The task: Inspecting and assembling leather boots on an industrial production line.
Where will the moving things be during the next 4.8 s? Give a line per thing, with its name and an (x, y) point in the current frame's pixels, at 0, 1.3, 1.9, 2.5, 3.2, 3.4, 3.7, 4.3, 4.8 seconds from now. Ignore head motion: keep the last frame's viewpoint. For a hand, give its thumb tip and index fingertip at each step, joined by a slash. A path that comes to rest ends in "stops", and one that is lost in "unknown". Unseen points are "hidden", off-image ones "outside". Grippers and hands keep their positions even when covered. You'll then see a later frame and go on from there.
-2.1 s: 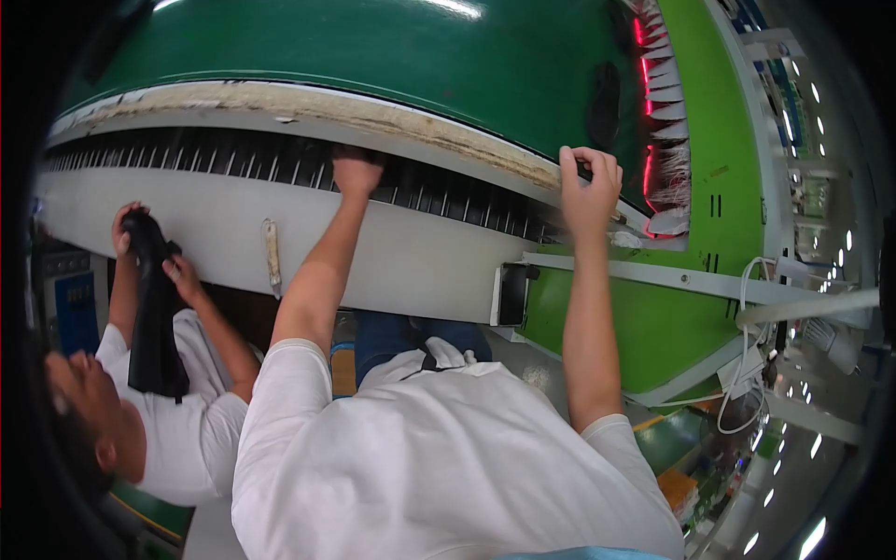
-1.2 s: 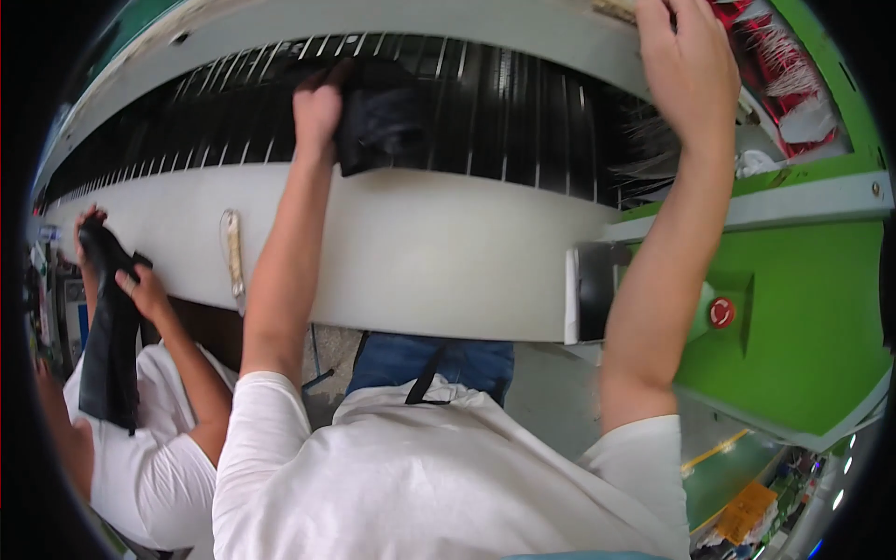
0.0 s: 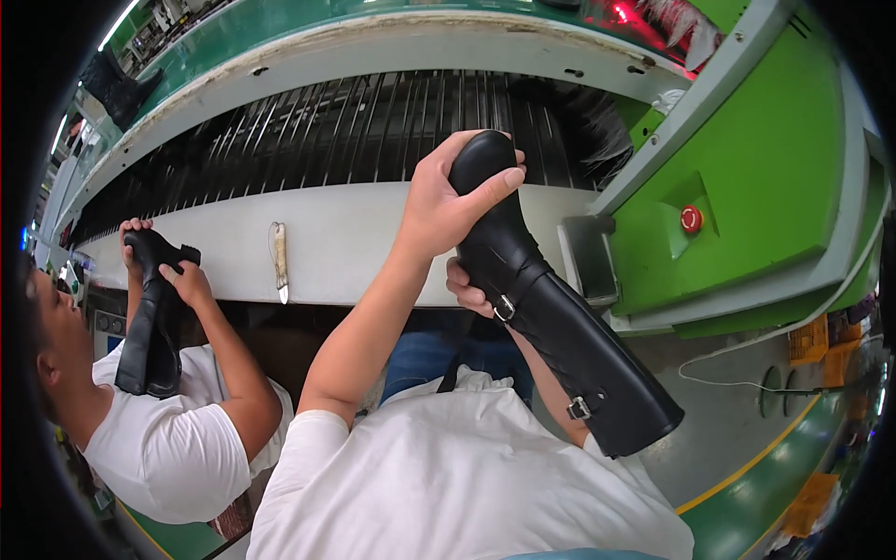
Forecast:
tall black leather boot with buckles: (543, 305) (514, 308) (515, 320) (511, 315) (508, 282) (504, 286) (504, 284) (528, 302) (522, 289)
left hand: (520, 178)/(507, 143) (534, 223)/(534, 183) (529, 226)/(526, 184) (528, 150)/(530, 117) (523, 367)/(557, 195) (521, 232)/(550, 203) (513, 232)/(537, 202) (518, 354)/(590, 199) (538, 5)/outside
right hand: (510, 216)/(457, 255) (533, 255)/(495, 250) (527, 264)/(494, 249) (535, 222)/(488, 231) (529, 214)/(487, 213) (537, 211)/(494, 209) (531, 209)/(495, 211) (537, 213)/(488, 215) (528, 219)/(484, 234)

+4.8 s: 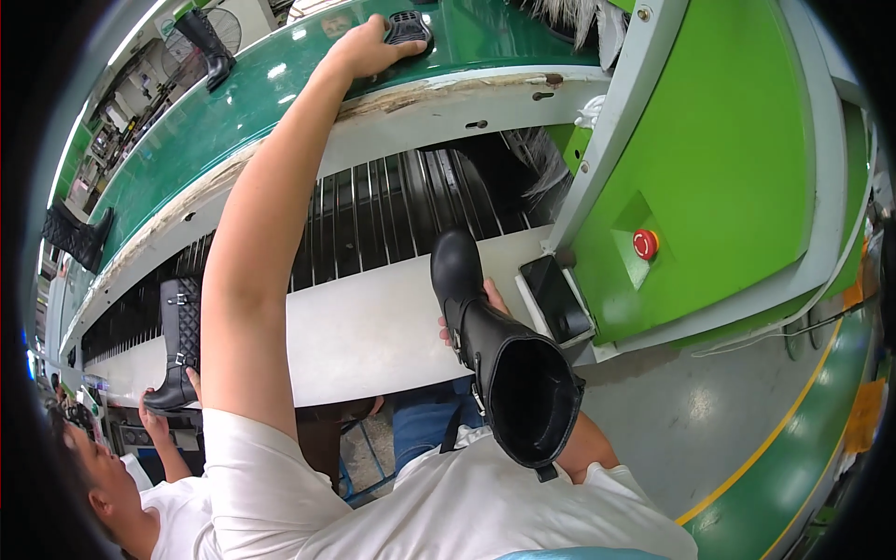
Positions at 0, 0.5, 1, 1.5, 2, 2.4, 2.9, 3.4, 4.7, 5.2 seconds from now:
tall black leather boot with buckles: (496, 347) (516, 354) (555, 357) (565, 353) (572, 346) (582, 360) (527, 396) (475, 418) (453, 413) (463, 422)
black rubber boot sole: (407, 31) (322, 183) (368, 276) (387, 299) (403, 278) (410, 294) (400, 302) (379, 308) (377, 288) (379, 289)
left hand: (428, 52)/(379, 38) (271, 67)/(273, 44) (330, 189)/(328, 173) (355, 223)/(353, 204) (381, 227)/(382, 227) (390, 238)/(394, 233) (323, 252)/(389, 237) (301, 279)/(390, 243) (411, 316)/(391, 259) unknown
right hand: (484, 277)/(445, 304) (488, 285)/(444, 311) (518, 274)/(457, 294) (530, 275)/(464, 304) (546, 273)/(481, 300) (570, 276)/(486, 279) (544, 337)/(438, 340) (488, 370)/(449, 330) (474, 367)/(438, 346) (474, 372)/(435, 349)

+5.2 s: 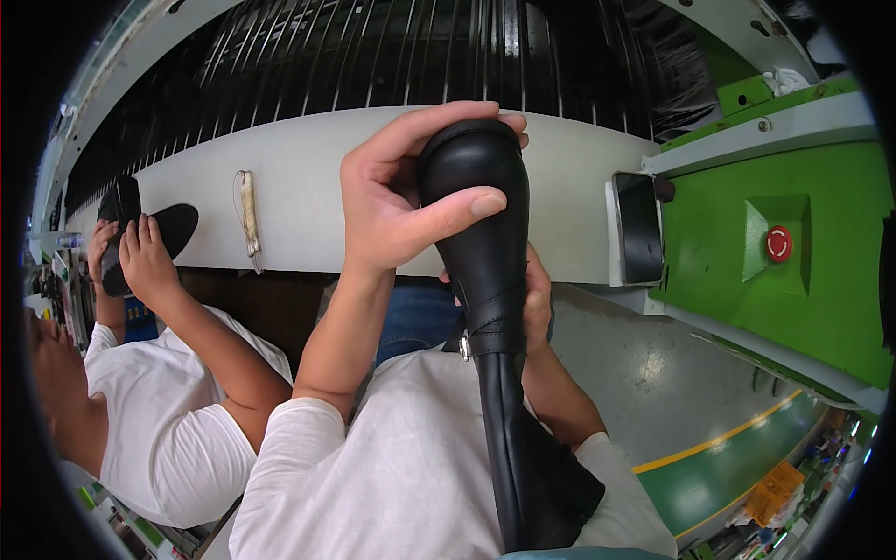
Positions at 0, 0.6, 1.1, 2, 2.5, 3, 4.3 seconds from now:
tall black leather boot with buckles: (500, 347) (500, 349) (505, 351) (506, 358) (478, 384) (484, 393) (525, 380)
black rubber boot sole: (463, 133) (466, 136) (467, 137) (457, 143) (451, 215) (447, 231) (449, 260)
right hand: (544, 294)/(483, 233) (546, 300)/(484, 231) (550, 303)/(485, 233) (548, 303)/(489, 235) (478, 349)/(480, 251) (476, 354)/(476, 262) (530, 297)/(516, 269)

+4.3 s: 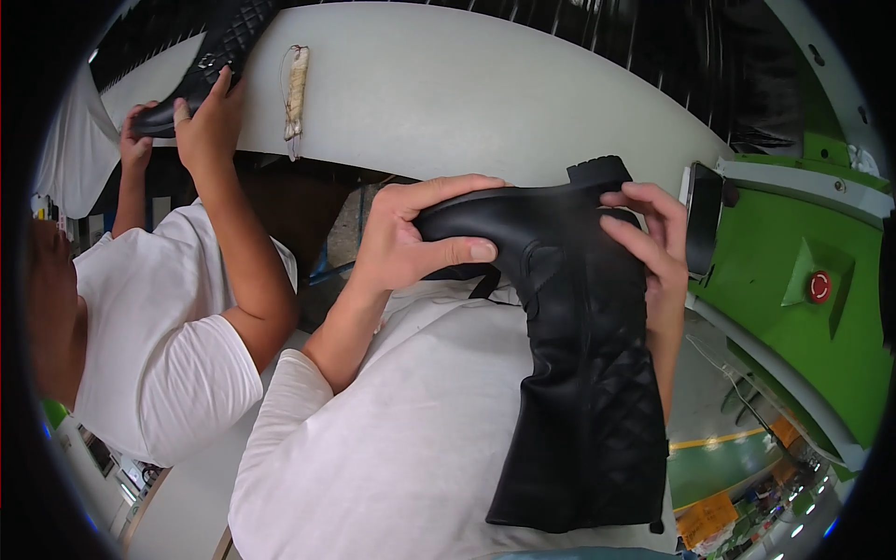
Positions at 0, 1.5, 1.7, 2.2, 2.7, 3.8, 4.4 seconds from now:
tall black leather boot with buckles: (581, 336) (567, 149) (561, 149) (563, 142) (572, 145) (577, 143) (568, 146)
black rubber boot sole: (532, 190) (537, 261) (531, 258) (546, 251) (545, 257) (542, 259) (521, 264)
left hand: (490, 254)/(495, 187) (524, 273)/(520, 214) (526, 274)/(521, 212) (522, 266)/(521, 219) (523, 271)/(522, 217) (529, 279)/(525, 214) (515, 269)/(517, 217)
right hand: (599, 252)/(600, 220) (541, 265)/(534, 259) (543, 262)/(542, 256) (541, 260)/(547, 198) (553, 262)/(559, 239) (554, 265)/(567, 255) (530, 264)/(530, 259)

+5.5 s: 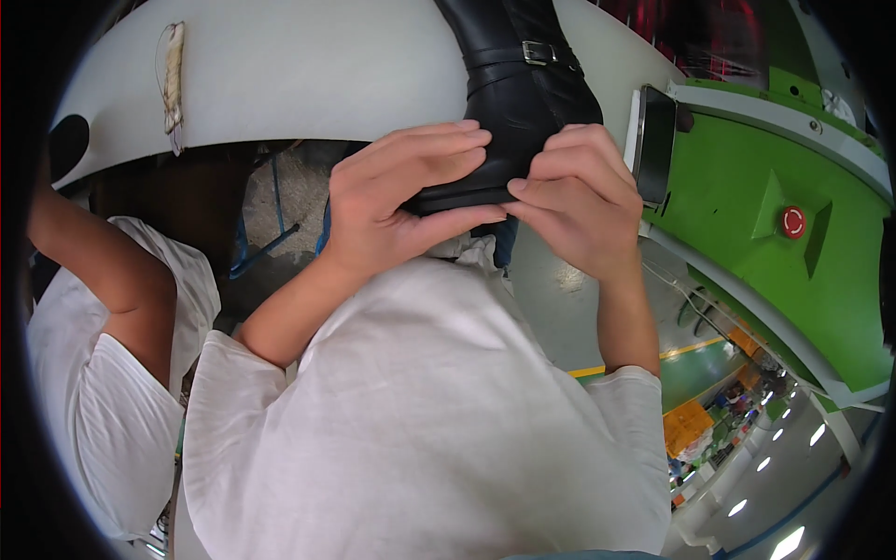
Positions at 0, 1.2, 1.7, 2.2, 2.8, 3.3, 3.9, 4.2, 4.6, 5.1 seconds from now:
tall black leather boot with buckles: (518, 67) (586, 5) (516, 9) (509, 21) (515, 82) (501, 146) (511, 79) (488, 61) (459, 76) (439, 56)
black rubber boot sole: (490, 197) (633, 221) (659, 113) (639, 106) (668, 151) (666, 190) (545, 175) (495, 174) (441, 174) (476, 178)
left hand: (487, 214)/(476, 156) (557, 218)/(627, 141) (534, 107)/outside (550, 123)/outside (557, 196)/(594, 55) (567, 240)/(608, 120) (551, 192)/(567, 48) (404, 105)/(437, 35) (401, 164)/(414, 95) (470, 187)/(467, 100)
right hand: (507, 208)/(521, 188) (644, 121)/(675, 58) (732, 133)/(699, 50) (708, 97)/(636, 30) (688, 164)/(671, 86) (669, 222)/(680, 164) (644, 115)/(657, 98) (412, 200)/(462, 168) (495, 174)/(505, 161) (507, 167)/(528, 181)

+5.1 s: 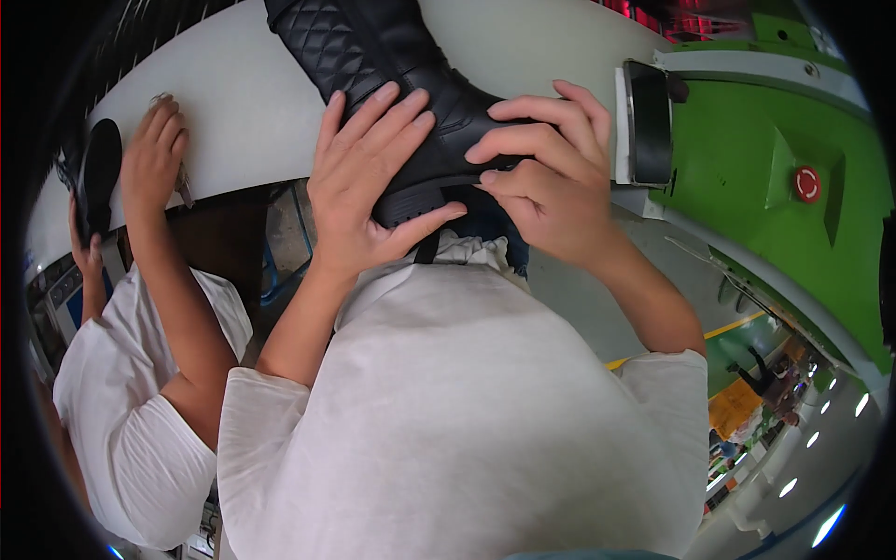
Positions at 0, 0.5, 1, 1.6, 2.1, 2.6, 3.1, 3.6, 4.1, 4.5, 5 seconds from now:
tall black leather boot with buckles: (399, 77) (409, 87) (405, 72) (411, 78) (420, 90) (436, 65) (450, 62) (455, 65) (449, 69) (443, 61) (477, 81)
black rubber boot sole: (459, 189) (467, 185) (490, 179) (515, 173) (536, 186) (555, 181) (443, 196) (445, 213) (477, 184) (470, 179) (474, 242)
left hand: (457, 198)/(433, 114) (449, 193)/(436, 132) (511, 195)/(514, 101) (532, 189)/(524, 101) (526, 199)/(536, 103) (531, 196)/(547, 100) (420, 217)/(384, 165) (458, 216)/(425, 158) (449, 206)/(422, 171) (444, 209)/(413, 165) (489, 255)/(419, 133)
right hand: (490, 172)/(512, 183) (487, 184)/(509, 110) (524, 182)/(532, 153) (555, 161)/(567, 151) (560, 197)/(557, 115) (544, 205)/(598, 80) (494, 199)/(495, 163) (478, 194)/(482, 185) (513, 186)/(506, 112) (504, 177)/(503, 99) (482, 233)/(510, 108)

